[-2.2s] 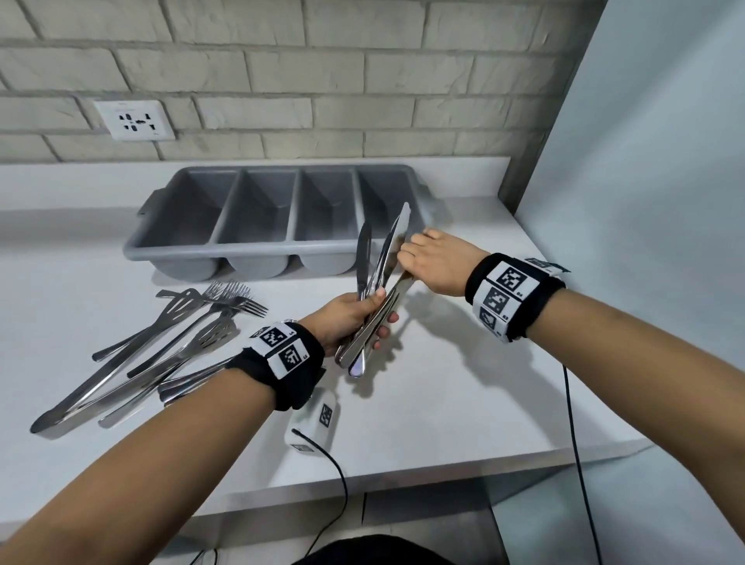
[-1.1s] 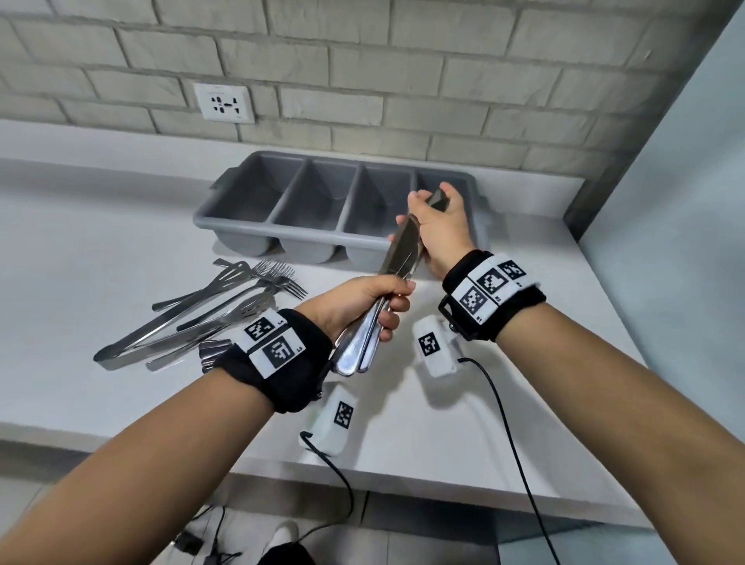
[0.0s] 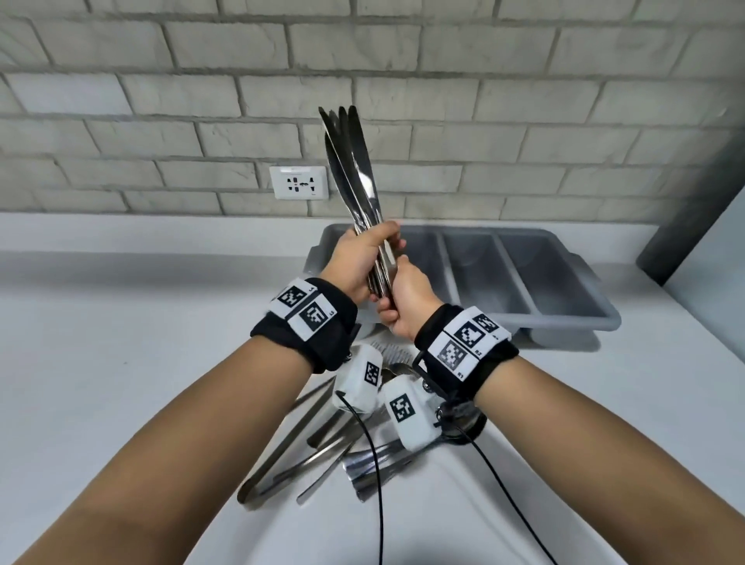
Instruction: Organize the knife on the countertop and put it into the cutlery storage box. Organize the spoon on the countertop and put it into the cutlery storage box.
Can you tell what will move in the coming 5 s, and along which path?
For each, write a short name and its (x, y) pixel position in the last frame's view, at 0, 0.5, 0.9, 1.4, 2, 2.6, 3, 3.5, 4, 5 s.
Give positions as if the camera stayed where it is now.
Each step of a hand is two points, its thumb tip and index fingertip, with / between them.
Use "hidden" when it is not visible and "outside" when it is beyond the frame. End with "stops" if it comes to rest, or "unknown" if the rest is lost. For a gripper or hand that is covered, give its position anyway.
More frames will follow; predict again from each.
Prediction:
bunch of table knives: (363, 207) (369, 217) (356, 287) (356, 276) stops
bunch of spoons: (405, 452) (405, 452) (405, 452) (405, 452) (405, 452) (434, 433) (436, 428) (438, 398) (430, 397) (424, 364)
left hand: (396, 225)/(394, 229) (389, 211)/(385, 219) (370, 261)/(373, 274) (346, 280)/(351, 293) (384, 311)/(393, 303) (424, 449)/(415, 440) (424, 431)/(419, 446) (417, 395)/(435, 401) (426, 408)/(440, 388) (406, 346)/(419, 343)
right hand: (403, 255)/(375, 275) (380, 252)/(384, 249) (357, 282)/(354, 288) (355, 282)/(351, 288) (414, 306)/(410, 302) (464, 412)/(462, 405) (470, 409)/(458, 398) (461, 362)/(458, 345) (463, 344)/(457, 357) (469, 327)/(455, 301)

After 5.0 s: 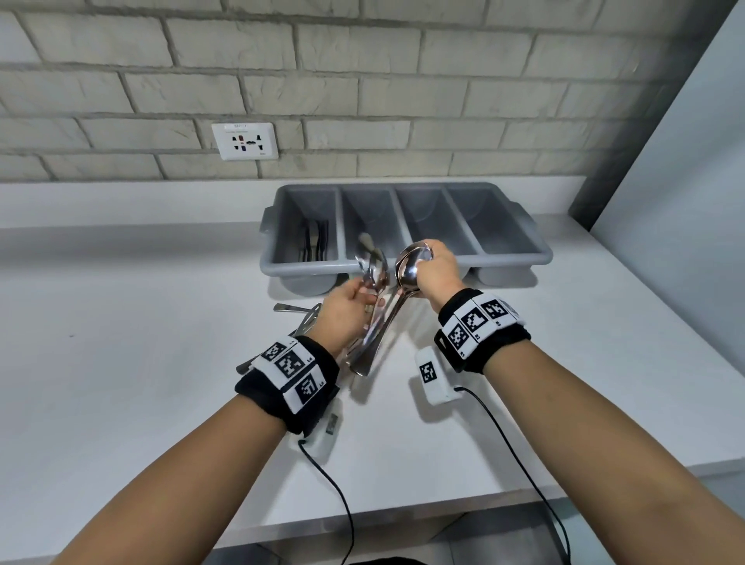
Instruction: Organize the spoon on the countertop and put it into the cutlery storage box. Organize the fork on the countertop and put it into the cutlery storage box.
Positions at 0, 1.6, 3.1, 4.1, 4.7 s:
bunch of spoons: (382, 303) (426, 298) (372, 234) stops
bunch of forks: (298, 312) (298, 312) (298, 312) (298, 312) (331, 320)
metal slotted spatula tongs: (303, 327) (303, 327) (303, 327) (327, 352) (296, 351)
left hand: (364, 288)/(377, 286) (444, 302)/(425, 274) (369, 232)/(374, 233) (328, 340)/(312, 339) (296, 389)/(280, 330)
right hand: (422, 268)/(408, 246) (441, 254)/(440, 247) (375, 225)/(372, 223) (365, 345)/(342, 334) (365, 343)/(324, 304)

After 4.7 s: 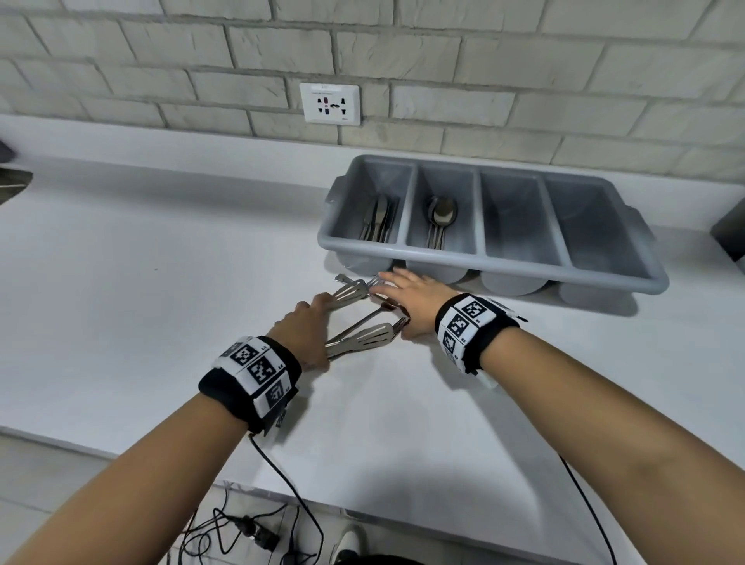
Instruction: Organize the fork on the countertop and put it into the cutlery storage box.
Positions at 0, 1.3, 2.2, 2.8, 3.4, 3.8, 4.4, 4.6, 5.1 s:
bunch of forks: (370, 308) (408, 355) (447, 347) (463, 329) (485, 356) (482, 352) (474, 315) (466, 308) (451, 271)
metal slotted spatula tongs: (320, 335) (298, 321) (287, 317) stops
left hand: (325, 367)/(323, 304) (337, 320)/(314, 289) (418, 330)/(408, 330) (411, 323)/(407, 319) (452, 352)/(441, 347) (455, 334)/(445, 338) (482, 293)/(490, 322) (477, 318)/(480, 315) (462, 289)/(452, 290)
right hand: (405, 337)/(372, 287) (477, 343)/(451, 338) (512, 366)/(519, 346) (598, 314)/(590, 310) (544, 334)/(551, 337) (527, 325)/(536, 316) (490, 262)/(519, 239) (488, 252)/(510, 231) (494, 225)/(513, 210)

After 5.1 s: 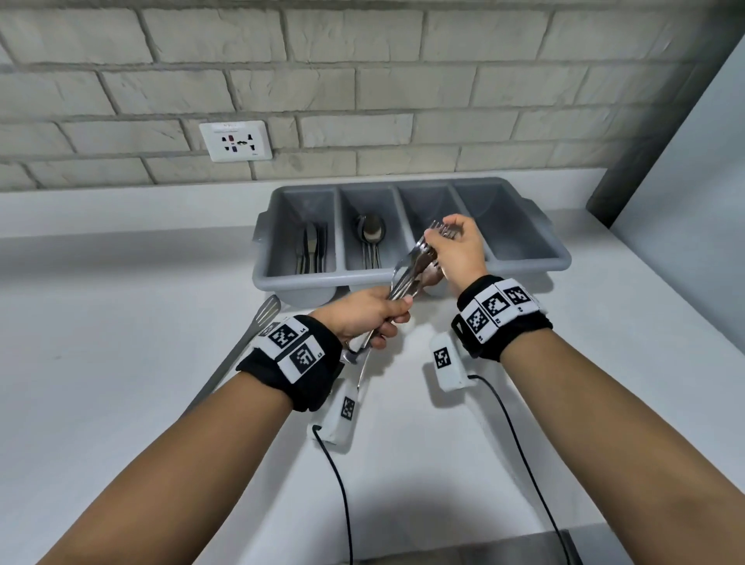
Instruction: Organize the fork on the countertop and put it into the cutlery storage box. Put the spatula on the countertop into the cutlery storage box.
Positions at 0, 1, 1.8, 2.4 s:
bunch of forks: (398, 289) (442, 223) (439, 228) (455, 227)
left hand: (411, 303)/(402, 306) (444, 236)/(453, 221) (438, 239)/(436, 246) (355, 257)/(350, 243)
right hand: (425, 236)/(439, 220) (446, 203)/(457, 185) (446, 237)/(439, 240) (403, 232)/(393, 220)

